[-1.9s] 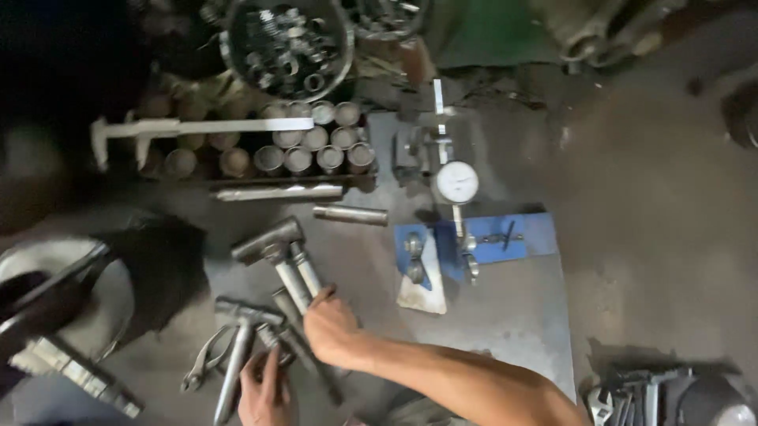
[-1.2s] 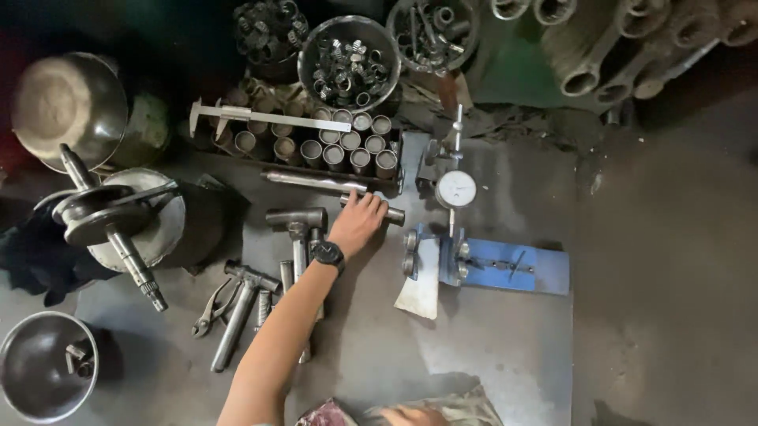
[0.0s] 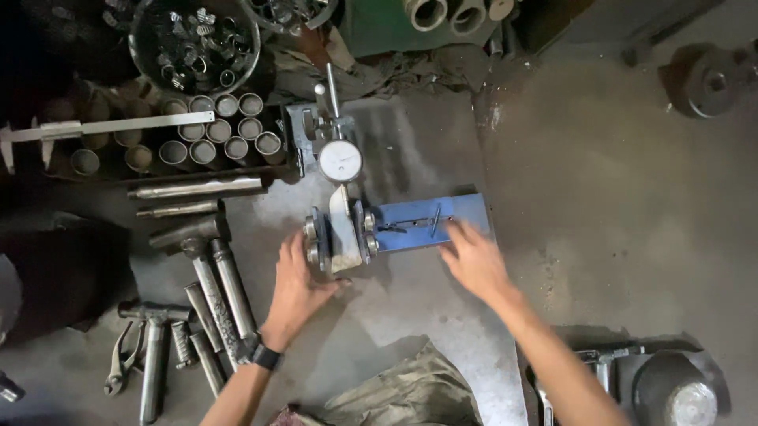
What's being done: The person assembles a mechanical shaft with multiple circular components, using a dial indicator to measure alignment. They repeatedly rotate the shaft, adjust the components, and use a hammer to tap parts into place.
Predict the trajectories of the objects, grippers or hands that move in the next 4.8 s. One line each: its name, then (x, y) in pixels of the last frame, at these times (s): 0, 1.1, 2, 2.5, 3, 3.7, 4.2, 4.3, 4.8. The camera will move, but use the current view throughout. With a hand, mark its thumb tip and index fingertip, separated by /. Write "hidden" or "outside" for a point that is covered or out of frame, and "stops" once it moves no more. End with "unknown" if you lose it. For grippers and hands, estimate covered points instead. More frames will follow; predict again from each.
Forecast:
blue roller truing stand: (400, 228) (409, 278) (423, 286) stops
dial indicator on magnetic base: (340, 161) (340, 161) (340, 161) (345, 155) (336, 165) (319, 220) (307, 220) stops
white plastic sheet: (343, 231) (366, 281) (361, 289) stops
left hand: (345, 282)/(302, 232) (353, 332)/(334, 275) (292, 251)/(296, 238) (315, 148)/(331, 147) (324, 154)/(310, 120) (303, 195)/(303, 158) (300, 221)/(280, 200) (293, 232)/(273, 217) outside
right hand: (440, 251)/(445, 229) (471, 301)/(478, 258) unknown

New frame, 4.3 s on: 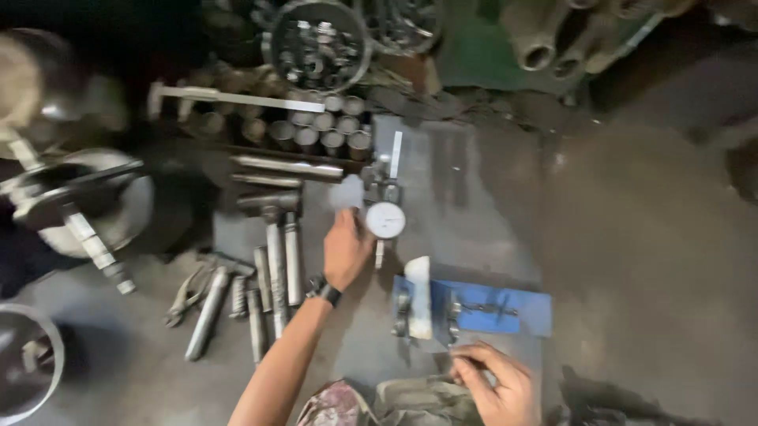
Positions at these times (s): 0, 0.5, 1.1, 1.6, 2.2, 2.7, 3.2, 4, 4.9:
steel crankshaft with connecting rod: (57, 199) (57, 199) (55, 191) (306, 321) (441, 317) (436, 322) (423, 320) (429, 311) (417, 318)
white plastic sheet: (418, 297) (418, 297) (418, 297) (418, 297) (418, 297) (418, 297) (418, 297) (404, 375) (349, 282)
left hand: (370, 231)/(357, 213) (139, 191)/(130, 157) outside (255, 319)/(277, 292) (461, 357)/(480, 343) outside/(452, 418) (390, 339)/(385, 311) (401, 388)/(397, 372) (384, 357)/(367, 309)
right hand: (462, 362)/(460, 354) (454, 337)/(451, 330) (473, 325)/(471, 319) (508, 314)/(498, 277) (498, 317)/(491, 314) (490, 332)/(486, 317) (457, 343)/(450, 345) outside (460, 305)/(450, 317)

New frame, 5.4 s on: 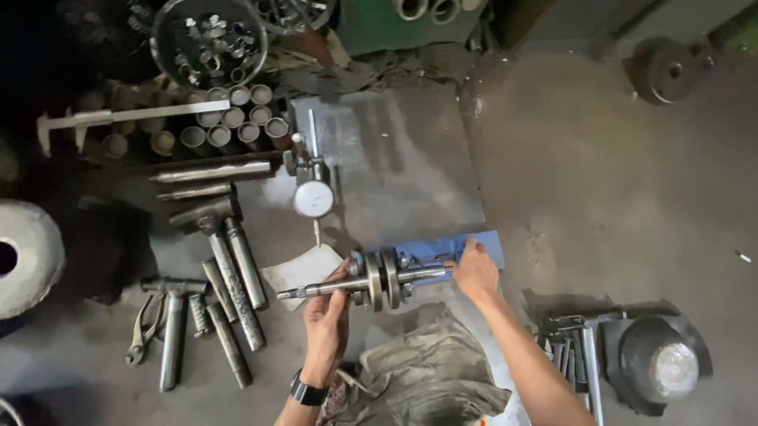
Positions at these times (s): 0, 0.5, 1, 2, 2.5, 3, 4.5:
left hand: (339, 290)/(343, 269) (336, 292)/(344, 278) (330, 288)/(343, 274) (348, 289)/(352, 266) (345, 290)/(350, 269) (345, 290)/(347, 266) (371, 300)/(357, 266)
right hand: (454, 258)/(459, 245) (406, 292)/(405, 258) (388, 285)/(383, 252) (389, 282)/(383, 249) (390, 278)/(384, 250) (447, 237)/(437, 252) (433, 279)/(429, 257)

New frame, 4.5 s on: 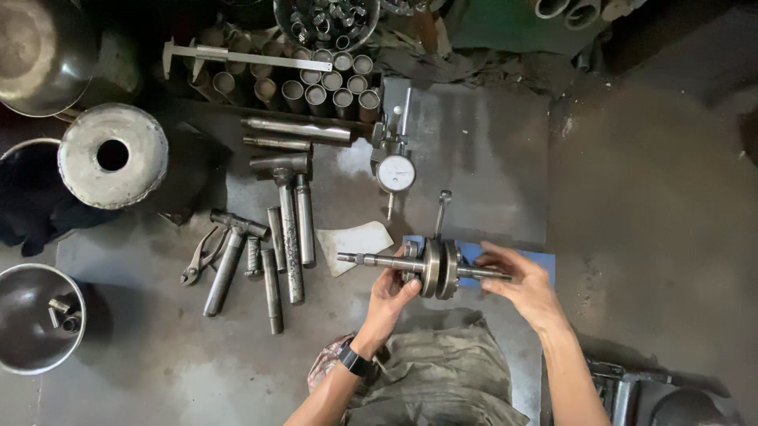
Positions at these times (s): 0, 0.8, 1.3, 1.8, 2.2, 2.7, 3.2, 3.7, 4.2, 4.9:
steel crankshaft with connecting rod: (439, 267) (436, 268) (435, 268) (434, 269) (438, 273) (441, 268) (439, 269) (465, 321) (471, 330) (459, 336)
left hand: (418, 284)/(406, 248) (417, 284)/(407, 248) (412, 281)/(403, 251) (388, 268)/(391, 256) (392, 264)/(396, 259) (394, 264)/(400, 254) (391, 264)/(396, 252) (413, 273)/(465, 263) (439, 294)/(469, 283) (429, 303)/(463, 289)
right hand: (483, 278)/(484, 256) (482, 290)/(479, 262) (497, 261)/(482, 258) (437, 312)/(437, 285) (449, 289)/(450, 270) (455, 252)/(453, 233) (462, 289)/(465, 243) (481, 348)/(495, 316) (516, 262)/(516, 237) (497, 251)/(498, 225)

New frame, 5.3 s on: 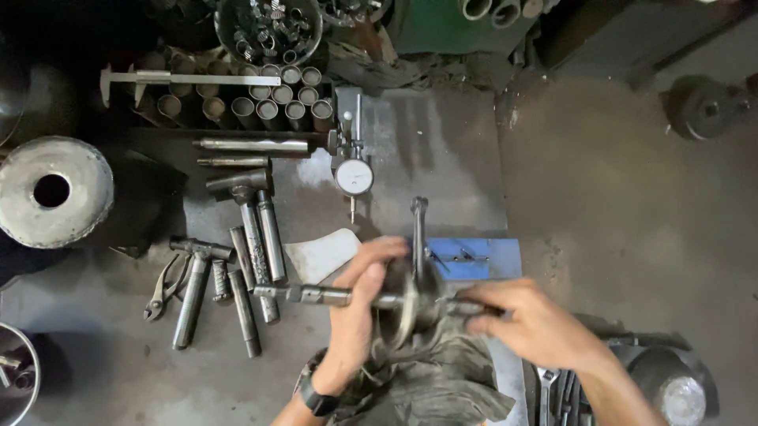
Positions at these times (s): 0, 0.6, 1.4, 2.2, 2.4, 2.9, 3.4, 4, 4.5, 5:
steel crankshaft with connecting rod: (417, 305) (408, 266) (396, 270) stops
left hand: (376, 268)/(393, 253) (368, 274)/(374, 262) (376, 281)/(367, 252) (359, 275)/(367, 262) (361, 276)/(366, 263) (363, 276)/(367, 262) (362, 275)/(369, 262) (364, 272)/(367, 251) (377, 284)/(369, 252) (363, 278)/(363, 250)
right hand: (474, 327)/(461, 304) (452, 277)/(448, 259) (444, 270)/(441, 275) (401, 277)/(401, 251) (399, 278)/(397, 251) (400, 280)/(397, 249) (410, 275)/(407, 243) (445, 264)/(441, 278) (449, 271)/(442, 250) (403, 275)/(402, 243)

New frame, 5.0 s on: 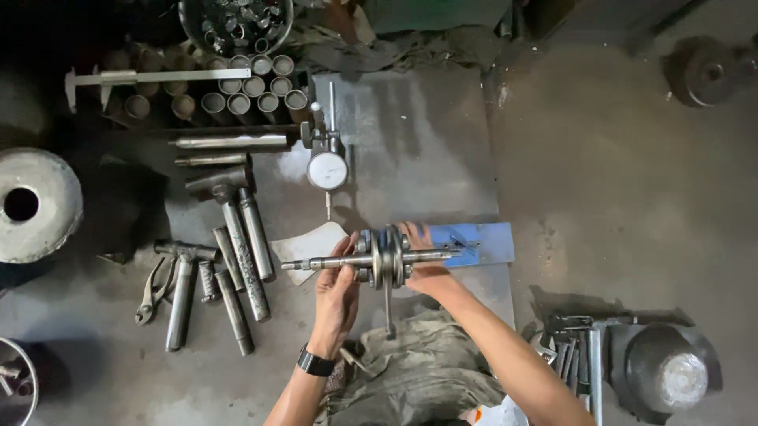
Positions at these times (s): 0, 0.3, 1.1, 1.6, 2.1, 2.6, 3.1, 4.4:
left hand: (349, 267)/(348, 238) (351, 268)/(352, 239) (355, 268)/(345, 237) (366, 272)/(355, 239) (366, 270)/(355, 239) (364, 271)/(353, 239) (358, 267)/(355, 239) (351, 269)/(348, 243)
right hand: (394, 261)/(391, 228) (398, 269)/(392, 236) (444, 226)/(435, 223) (434, 256)/(429, 254) (440, 253)/(435, 257) (442, 254)/(437, 252) (407, 262)/(405, 226) (432, 229)/(427, 218)

